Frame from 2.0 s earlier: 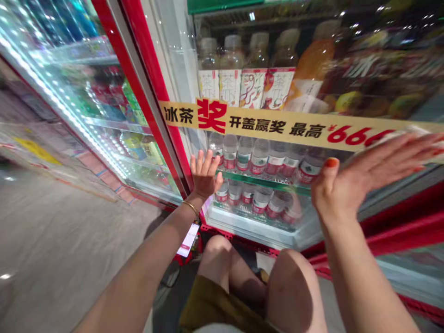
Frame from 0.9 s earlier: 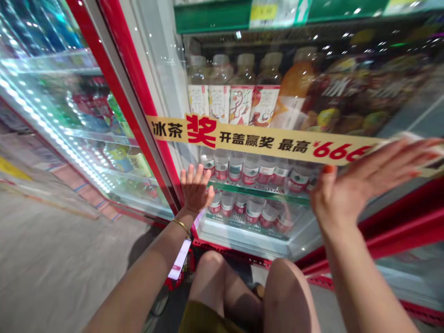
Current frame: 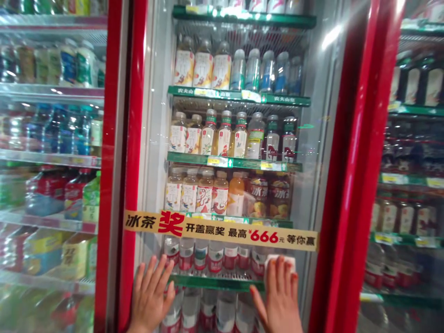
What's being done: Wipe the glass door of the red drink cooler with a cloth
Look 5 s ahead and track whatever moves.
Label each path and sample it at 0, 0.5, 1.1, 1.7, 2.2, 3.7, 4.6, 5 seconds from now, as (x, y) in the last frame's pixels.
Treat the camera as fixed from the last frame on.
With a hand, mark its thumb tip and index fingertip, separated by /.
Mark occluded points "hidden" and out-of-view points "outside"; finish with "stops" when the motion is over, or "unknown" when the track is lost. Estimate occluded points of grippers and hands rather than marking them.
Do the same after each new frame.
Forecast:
white wiping cloth: (280, 265) (269, 253) (298, 196) (298, 161) (303, 160) (308, 122) (228, 186) (211, 211)
left hand: (171, 279)/(173, 263) (174, 279)/(173, 264) (173, 279)/(172, 263) (172, 278)/(172, 263) (182, 252)/(189, 238) (203, 181)/(216, 156) (187, 174)/(192, 148) (186, 174)/(192, 148)
right hand: (253, 279)/(269, 257) (247, 267)/(258, 246) (262, 217)/(284, 193) (260, 189)/(285, 160) (264, 190)/(286, 161) (272, 153)/(288, 121) (230, 223)/(216, 190) (217, 245)/(205, 206)

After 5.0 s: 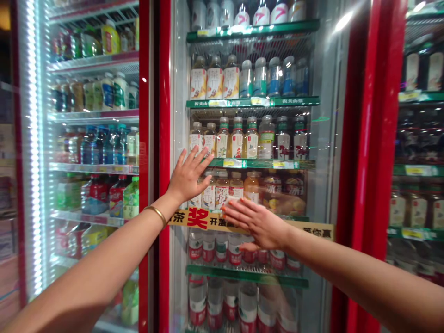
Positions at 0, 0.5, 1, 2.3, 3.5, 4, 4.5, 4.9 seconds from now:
white wiping cloth: (232, 207) (233, 214) (248, 154) (205, 189) (198, 231) (185, 244) (187, 242) (220, 266)
left hand: (208, 176)/(213, 155) (208, 176)/(213, 155) (207, 173)/(212, 156) (214, 202)/(199, 172) (207, 234)/(193, 218) (203, 244)/(181, 233) (211, 244)/(189, 235) (228, 263)/(212, 244)
right hand: (238, 237)/(227, 203) (242, 237)/(227, 210) (232, 180)/(243, 147) (287, 206)/(295, 183) (284, 242)/(296, 223) stops

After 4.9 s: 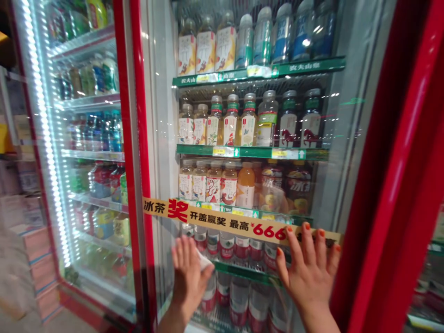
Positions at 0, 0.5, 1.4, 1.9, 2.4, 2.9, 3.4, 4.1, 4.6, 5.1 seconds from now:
white wiping cloth: (200, 261) (195, 263) (216, 262) (226, 263) (227, 255) (225, 266) (213, 274) (194, 244) (184, 249) (199, 264)
left hand: (211, 258)/(193, 238) (207, 254)/(190, 238) (223, 257)/(205, 234) (233, 259)/(217, 234) (234, 257)/(215, 229) (234, 270)/(217, 240) (221, 270)/(203, 247) (209, 244)/(182, 233) (196, 249)/(175, 238) unknown
right hand: (276, 247)/(291, 229) (277, 248)/(290, 230) (278, 248)/(291, 230) (277, 248)/(291, 231) (278, 250)/(291, 232) (279, 251)/(291, 234) (281, 273)/(288, 256) (275, 274)/(286, 260) (277, 276)/(288, 262) (277, 278)/(287, 264)

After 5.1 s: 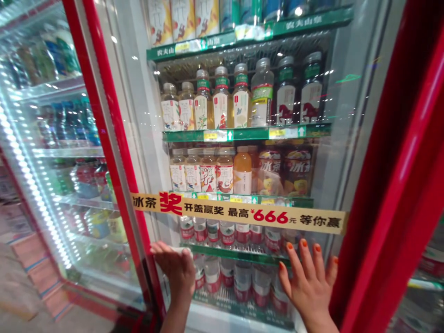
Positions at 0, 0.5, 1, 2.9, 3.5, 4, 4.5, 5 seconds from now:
white wiping cloth: (200, 256) (216, 268) (232, 280) (162, 168) (150, 105) (179, 64) (246, 65) (262, 133)

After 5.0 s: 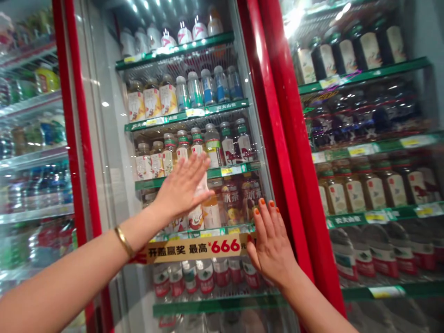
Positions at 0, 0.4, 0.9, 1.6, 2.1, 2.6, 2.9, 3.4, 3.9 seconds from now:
white wiping cloth: (201, 180) (246, 220) (252, 194) (201, 216) (205, 180) (207, 147) (191, 207) (154, 223) (155, 215)
left hand: (212, 199)/(211, 167) (253, 261)/(263, 226) (265, 224)/(261, 181) (154, 237)/(139, 216) (143, 241)/(129, 219) (144, 241)/(130, 220) (144, 241)/(129, 220) (146, 239)/(122, 220) (135, 241)/(121, 220)
right hand: (251, 236)/(255, 213) (258, 239)/(269, 216) (254, 247)/(263, 215) (195, 249)/(193, 208) (195, 216)/(191, 175) (192, 184)/(195, 148) (184, 241)/(173, 197) (158, 261)/(143, 218) (157, 254)/(146, 219)

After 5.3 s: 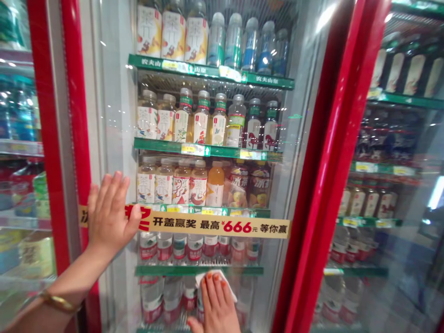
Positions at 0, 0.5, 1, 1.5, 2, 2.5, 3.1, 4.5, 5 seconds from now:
white wiping cloth: (215, 282) (201, 263) (199, 248) (202, 250) (203, 244) (202, 236) (251, 221) (187, 257) (166, 242)
left hand: (141, 205)/(127, 180) (139, 206)/(128, 181) (139, 206)/(128, 182) (139, 206)/(127, 182) (139, 206)/(127, 182) (139, 207)/(128, 182) (139, 206)/(127, 182) (139, 226)/(129, 202) (139, 227)/(128, 204)
right hand: (198, 303)/(209, 275) (181, 294)/(192, 255) (177, 268)/(195, 234) (177, 280)/(192, 240) (180, 270)/(198, 233) (177, 267)/(194, 228) (218, 240)/(242, 217) (167, 287)/(176, 251) (151, 271)/(154, 231)

